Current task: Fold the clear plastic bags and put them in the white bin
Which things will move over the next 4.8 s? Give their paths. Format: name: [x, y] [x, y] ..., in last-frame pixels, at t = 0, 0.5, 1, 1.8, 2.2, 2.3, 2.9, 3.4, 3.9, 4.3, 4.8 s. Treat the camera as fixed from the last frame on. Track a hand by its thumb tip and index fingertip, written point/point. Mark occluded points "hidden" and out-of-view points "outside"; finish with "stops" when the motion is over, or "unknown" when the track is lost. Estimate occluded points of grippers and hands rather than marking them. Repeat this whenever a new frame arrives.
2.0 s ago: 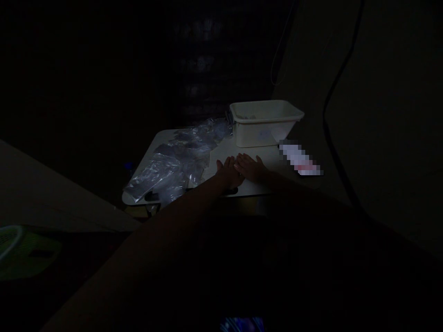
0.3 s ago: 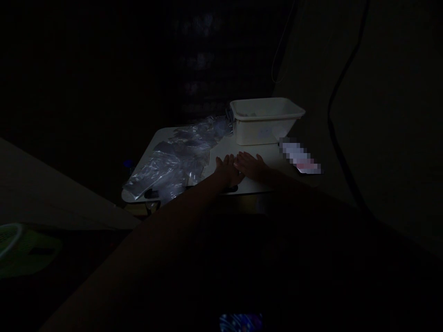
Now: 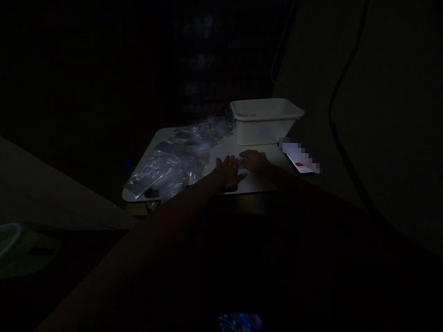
small folded clear plastic bag: [241, 169] [244, 167] [242, 164] [240, 154] [239, 147] [240, 145] [269, 93] [264, 96] [258, 112] [246, 123] [246, 123]
white plastic bin: [266, 122] [266, 122] [266, 122] [266, 122] [266, 122] [266, 122] [266, 122] [266, 122] [266, 114] stops
left hand: [246, 176]/[238, 161] [247, 174]/[242, 165] [238, 159]/[236, 154] [237, 151]/[235, 151] [234, 146]/[230, 148] [233, 146]/[230, 148] [222, 117]/[221, 120] [234, 115]/[233, 119] [237, 123]/[232, 117] stops
right hand: [240, 161]/[238, 157] [247, 159]/[247, 160] [246, 157]/[245, 159] [241, 149]/[244, 148] unknown

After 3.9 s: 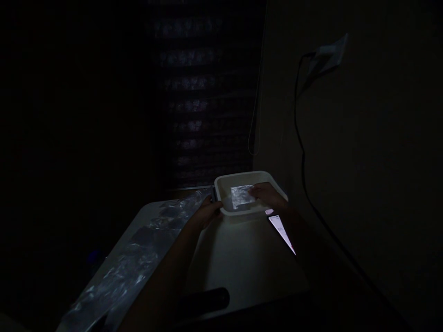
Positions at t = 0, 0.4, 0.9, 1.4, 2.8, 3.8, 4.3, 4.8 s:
small folded clear plastic bag: [242, 196] [233, 204] [233, 205] hidden [234, 203] [231, 194] hidden hidden
clear plastic bag: hidden hidden hidden hidden hidden hidden [175, 235] [185, 220]
left hand: [224, 204]/[220, 197] [224, 206]/[221, 196] [224, 207]/[221, 196] [224, 207]/[221, 196] [224, 205]/[225, 199] [194, 207]/[197, 206] [164, 235]/[165, 229] [179, 221]/[183, 222]
right hand: [249, 192]/[253, 197] [239, 205]/[242, 205] [237, 198]/[233, 200] [229, 204]/[227, 209] [236, 182]/[236, 196] [247, 193]/[240, 190] [235, 226]/[232, 227] [237, 226]/[232, 227]

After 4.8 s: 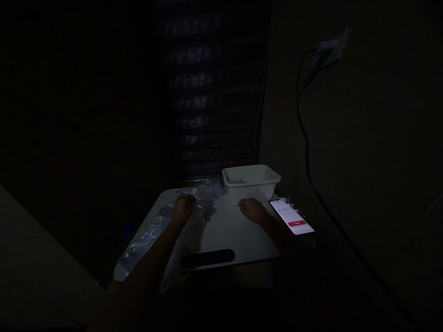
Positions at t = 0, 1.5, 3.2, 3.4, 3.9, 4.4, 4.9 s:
clear plastic bag: [198, 201] [226, 213] [232, 217] [230, 216] [235, 218] [239, 212] [235, 218]
left hand: [194, 201]/[197, 203] [221, 205]/[221, 204] [219, 210]/[219, 199] [218, 208]/[217, 199] [222, 208]/[225, 201] [228, 207]/[227, 209] [222, 203]/[220, 205]
right hand: [242, 206]/[238, 208] [236, 212]/[239, 219] unknown

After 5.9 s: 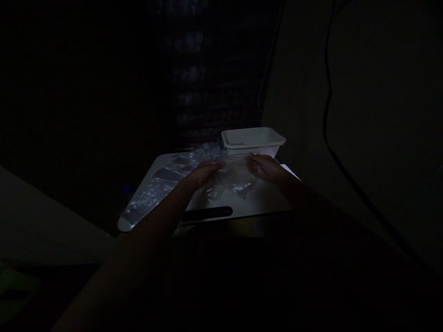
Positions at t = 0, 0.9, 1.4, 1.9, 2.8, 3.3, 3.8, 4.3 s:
clear plastic bag: [232, 178] [235, 176] [236, 175] [241, 167] [238, 188] [239, 188] [234, 191] [233, 190]
left hand: [225, 166]/[224, 166] [223, 160]/[227, 161] [224, 169]/[224, 166] [222, 159]/[218, 158] [228, 192]/[229, 192] [239, 207]/[233, 193] [245, 216]/[237, 198] [250, 217]/[241, 202]
right hand: [250, 152]/[248, 158] [249, 162]/[246, 161] [251, 164]/[246, 160] [260, 154]/[260, 153] [247, 183]/[241, 184] [261, 184]/[256, 179] [238, 182]/[233, 176] [246, 183]/[238, 178]

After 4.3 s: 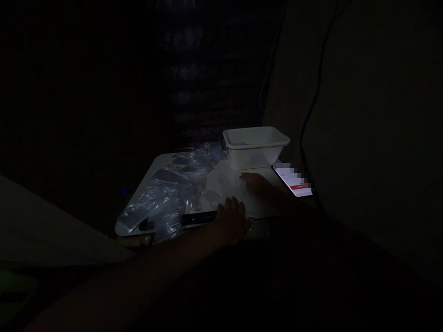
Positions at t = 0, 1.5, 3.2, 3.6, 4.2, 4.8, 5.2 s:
left hand: [254, 221]/[243, 205] [216, 191]/[220, 187] [223, 190]/[224, 187] [227, 187]/[225, 182] [243, 205]/[227, 205] [239, 214]/[237, 197] [241, 220]/[237, 201]
right hand: [249, 184]/[240, 179] [257, 182]/[252, 181] [229, 174]/[230, 183] [230, 189]/[231, 188] [242, 185]/[237, 178] [240, 183]/[241, 171] [241, 182]/[243, 171]

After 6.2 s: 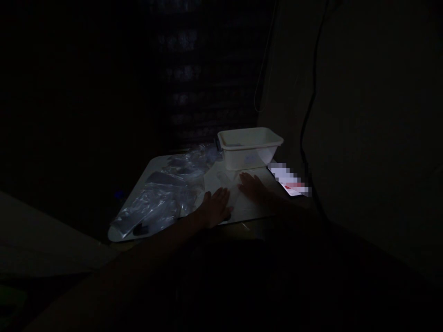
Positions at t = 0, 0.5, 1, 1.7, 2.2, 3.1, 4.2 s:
clear plastic bag: [234, 194] [234, 193] [233, 194] [240, 192] stops
left hand: [233, 208]/[231, 193] [228, 201]/[227, 189] [234, 219]/[227, 192] [239, 209]/[236, 190] [272, 228]/[264, 200] [267, 213]/[258, 202] [243, 197]/[238, 184]
right hand: [239, 186]/[239, 176] [239, 183]/[238, 173] [233, 186]/[237, 175] [253, 174]/[252, 175] unknown

